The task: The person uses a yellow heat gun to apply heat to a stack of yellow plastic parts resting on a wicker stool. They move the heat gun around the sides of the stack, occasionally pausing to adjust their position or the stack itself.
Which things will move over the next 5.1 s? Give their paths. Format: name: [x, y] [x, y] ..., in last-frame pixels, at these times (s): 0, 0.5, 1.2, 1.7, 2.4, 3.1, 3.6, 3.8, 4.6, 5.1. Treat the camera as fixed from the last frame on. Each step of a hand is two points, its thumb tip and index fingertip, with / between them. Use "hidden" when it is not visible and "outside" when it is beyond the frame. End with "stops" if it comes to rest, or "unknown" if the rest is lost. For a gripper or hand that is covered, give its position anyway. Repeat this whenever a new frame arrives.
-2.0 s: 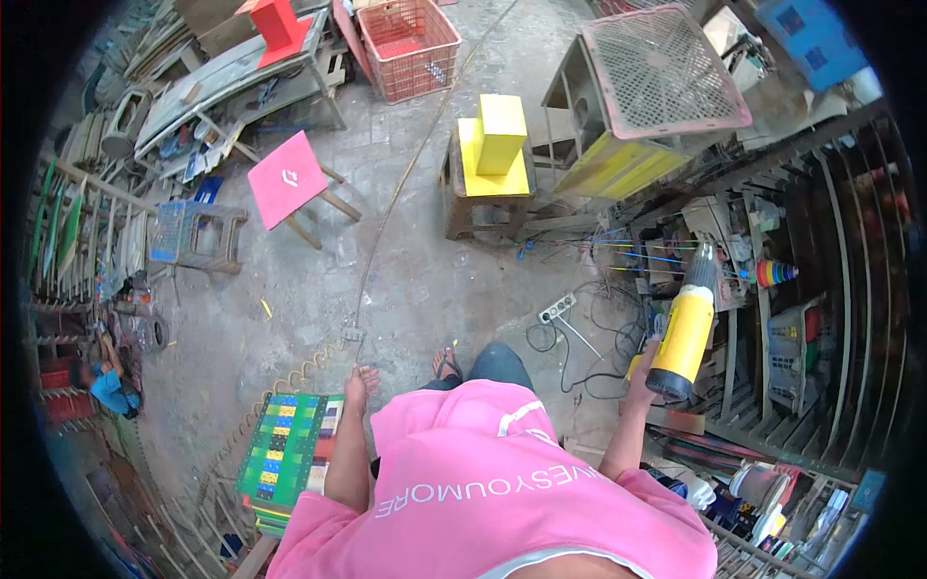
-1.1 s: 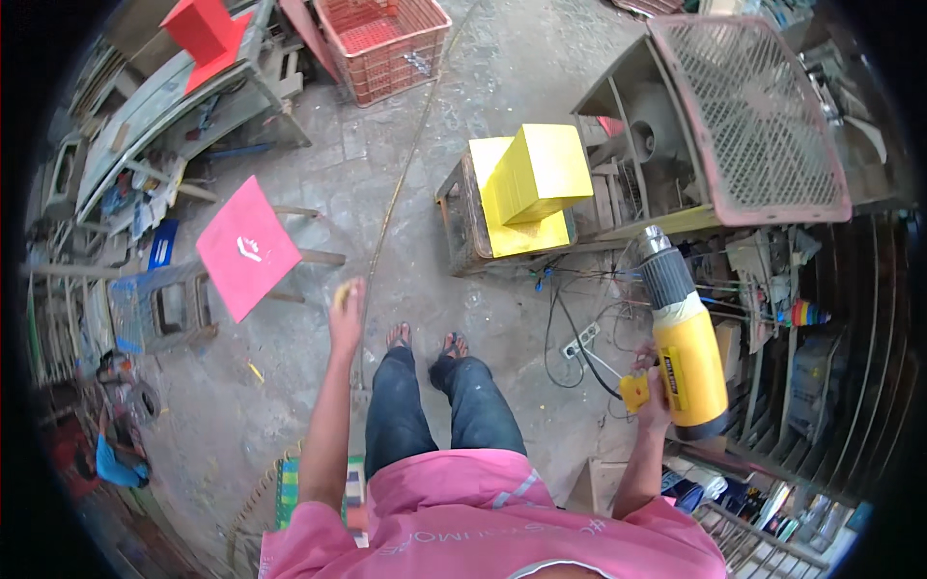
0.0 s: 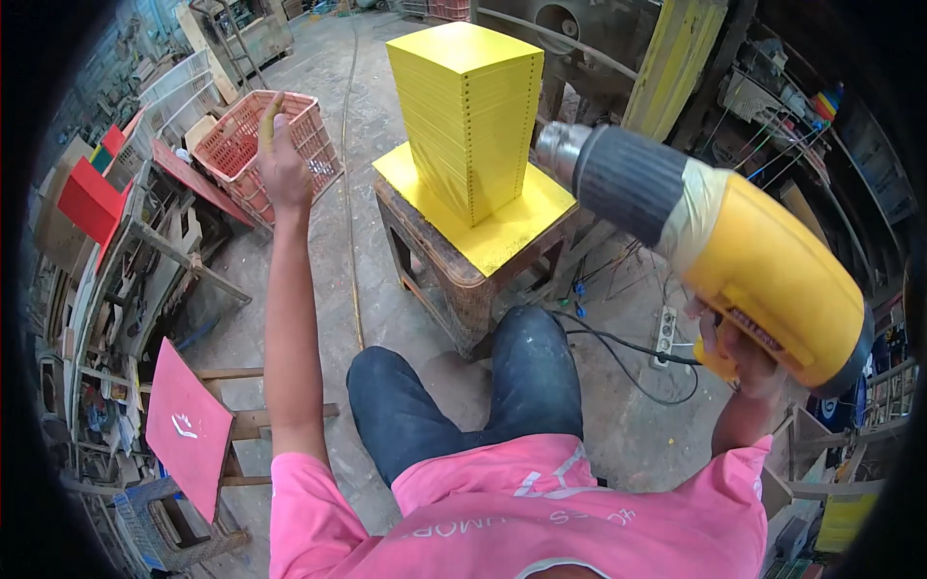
yellow heat gun: [727, 246] [736, 215] [711, 211] [666, 246] [652, 273] [632, 279] [619, 296] [642, 270] [738, 218] [677, 237]
left hand: [276, 117]/[284, 93] [293, 66]/[299, 45] [348, 56]/[355, 27] [354, 55]/[360, 29] [371, 82]/[366, 48] [377, 102]/[377, 55] [337, 174]/[331, 138] [332, 186]/[327, 152] [333, 187]/[330, 156] [370, 327]/[359, 314]
right hand: [755, 314]/[734, 276] [726, 278]/[722, 240] [696, 266]/[696, 241] [657, 314]/[663, 265] [646, 323]/[648, 298] [626, 325]/[632, 300] [617, 347]/[616, 316] [632, 328]/[635, 294] [709, 271]/[707, 246] [666, 305]/[663, 272]

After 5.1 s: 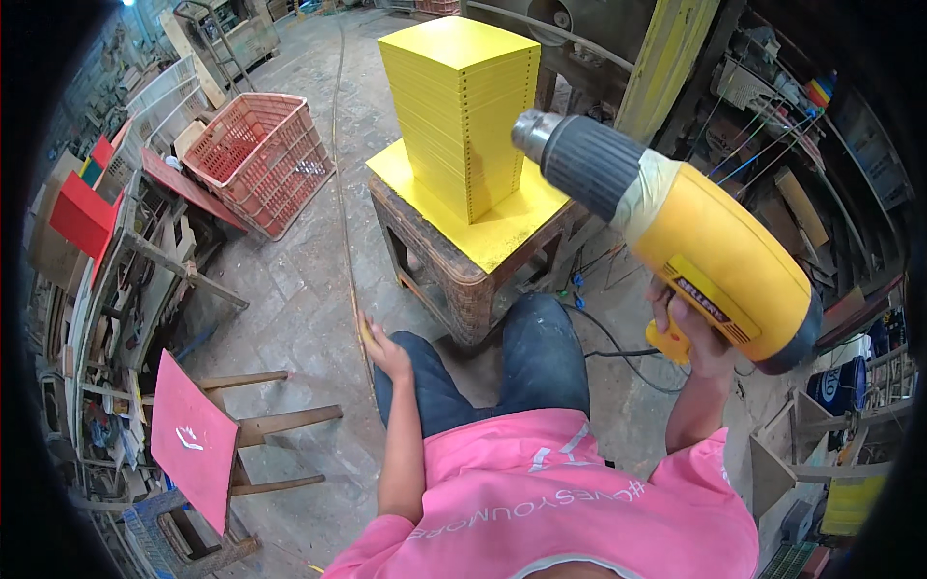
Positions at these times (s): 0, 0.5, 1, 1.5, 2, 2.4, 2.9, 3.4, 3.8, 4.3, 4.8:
yellow heat gun: [684, 232] [657, 257] [671, 252] [630, 283] [623, 298] [644, 301] [590, 317] [604, 260] [645, 163] [533, 206] [459, 297]
left hand: [372, 326]/[361, 313] [388, 333]/[383, 323] [383, 336]/[382, 326] [381, 336]/[381, 326] [380, 338]/[381, 326] [380, 340]/[380, 327] [382, 308]/[368, 306] [389, 308]/[390, 304] [388, 309]/[390, 304] [391, 308]/[396, 303] [392, 308]/[398, 302]
right hand: [674, 300]/[670, 267] [646, 317]/[657, 274] [662, 319]/[659, 292] [629, 333]/[631, 307] [627, 341]/[629, 318] [638, 349]/[642, 334] [603, 388]/[604, 347] [623, 352]/[624, 307] [626, 270]/[653, 218] [580, 320]/[579, 255] [489, 372]/[481, 316]

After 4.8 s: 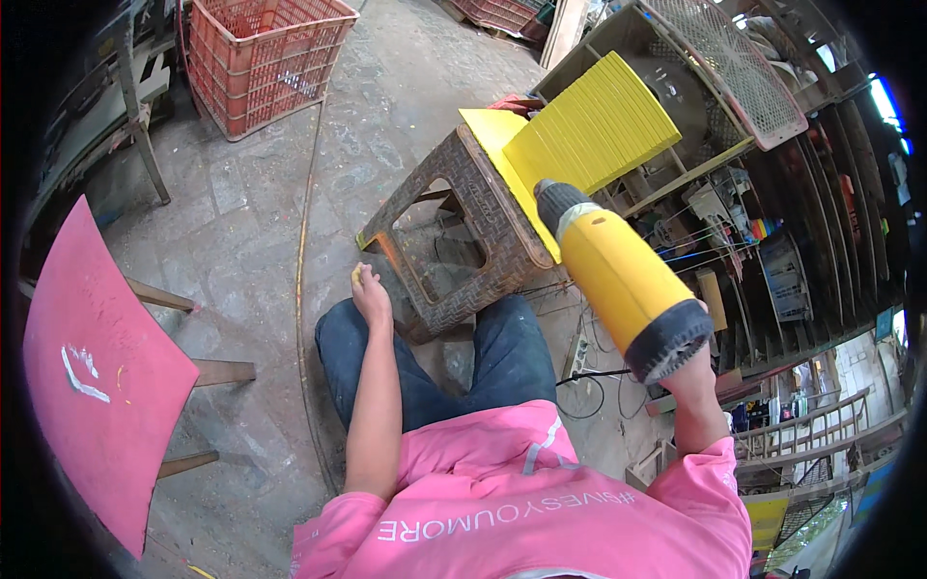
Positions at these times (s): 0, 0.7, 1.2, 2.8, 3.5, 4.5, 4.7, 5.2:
yellow heat gun: [614, 272] [705, 214] [604, 282] [747, 291] [618, 359] [681, 336] [695, 317] [762, 334]
left hand: [361, 266]/[362, 262] [365, 266]/[366, 264] [368, 265]/[370, 263] [372, 264]/[376, 265] [374, 266]/[378, 266] [376, 278]/[376, 275] [378, 291]/[376, 288] [405, 420]/[406, 412]
right hand: [624, 337]/[634, 291] [693, 288]/[711, 256] [619, 338]/[626, 291] [715, 344]/[729, 319] [636, 404]/[641, 365] [678, 363]/[683, 350] [681, 357]/[684, 340] [778, 382]/[776, 355]

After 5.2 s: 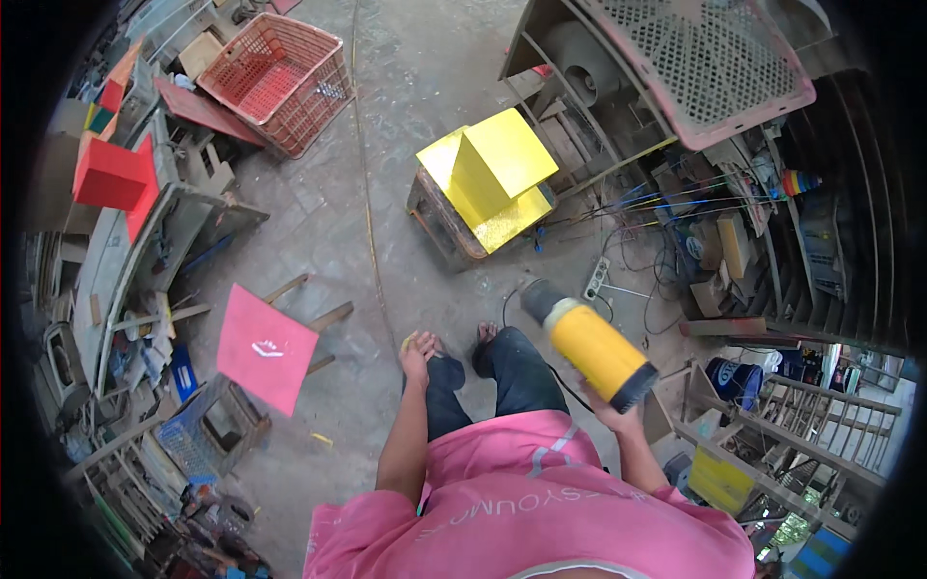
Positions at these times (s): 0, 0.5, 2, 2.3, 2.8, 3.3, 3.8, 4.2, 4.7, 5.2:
yellow heat gun: [587, 343] [512, 336] [357, 138] [346, 134] [322, 172] [358, 93] [376, 96] [378, 118] [366, 113] [387, 112]
left hand: [411, 336]/[417, 330] [324, 353]/[331, 345] [283, 127]/[283, 133] [283, 133]/[283, 140] [383, 35]/[384, 45] [450, 1]/[449, 8] [380, 101]/[385, 109] [397, 122]/[404, 132] [404, 87]/[405, 105] [403, 88]/[405, 106]
right hand: [584, 382]/[589, 363] [526, 402]/[542, 369] [301, 155]/[312, 155] [302, 147]/[319, 145] [298, 170]/[309, 177] [332, 100]/[343, 110] [358, 99]/[363, 106] [371, 110]/[372, 112] stops

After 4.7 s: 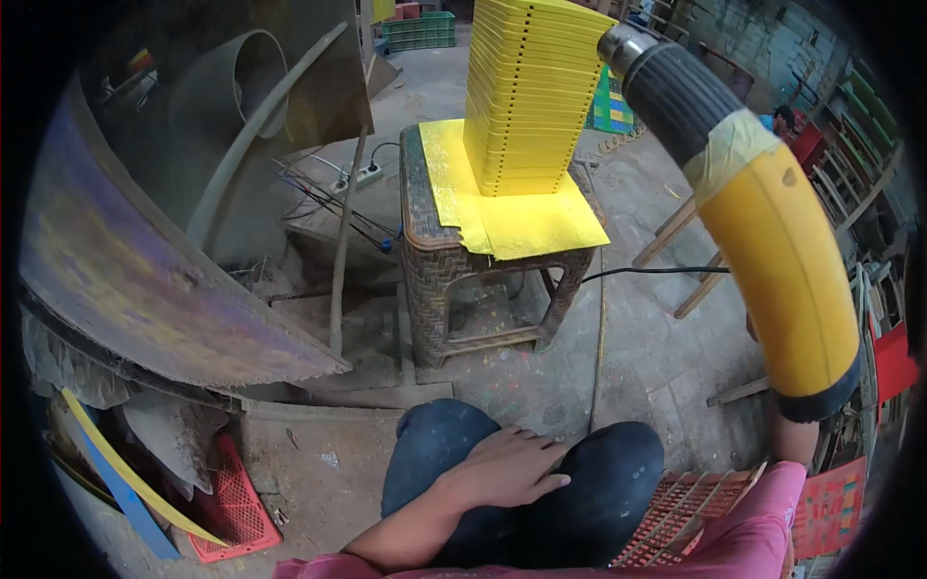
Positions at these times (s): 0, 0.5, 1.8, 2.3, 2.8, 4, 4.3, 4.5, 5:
yellow heat gun: [753, 217] [673, 323] [710, 278] [782, 196] [720, 263] [817, 202] [749, 216] [719, 250] [749, 182]
left hand: [564, 478]/[563, 443] [570, 473]/[565, 440] [576, 456]/[564, 430] [578, 455]/[565, 429] [578, 456]/[566, 429] [576, 457]/[566, 429] [574, 457]/[563, 432] [570, 461]/[562, 434] [562, 517]/[556, 493]
right hand: [710, 308]/[717, 280] [705, 336]/[711, 311] [737, 295]/[740, 282] [774, 267]/[780, 257] [753, 290]/[758, 274] [783, 256]/[794, 232] [777, 253]/[786, 228] [781, 239]/[790, 211] [796, 224]/[817, 203]

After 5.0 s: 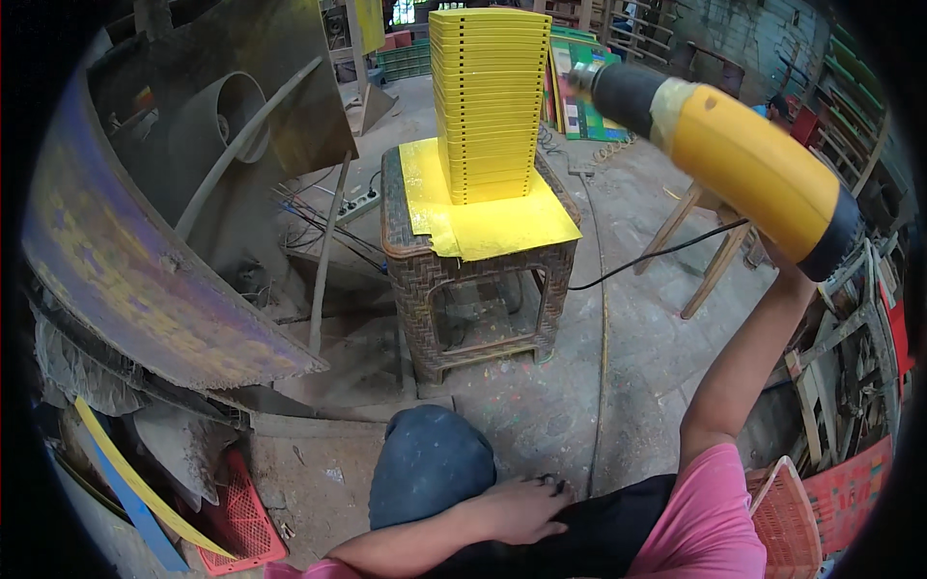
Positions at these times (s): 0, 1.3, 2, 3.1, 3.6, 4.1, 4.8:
yellow heat gun: [724, 156] [728, 196] [730, 196] [724, 212] [731, 200] [775, 146] [754, 150]
left hand: [559, 525]/[554, 501] [556, 513]/[554, 481] stops
right hand: [780, 190]/[799, 164] [807, 238]/[804, 198] [807, 232]/[804, 196] [825, 248]/[820, 215] [816, 239]/[812, 202] [815, 226]/[800, 176] [785, 207]/[795, 174]

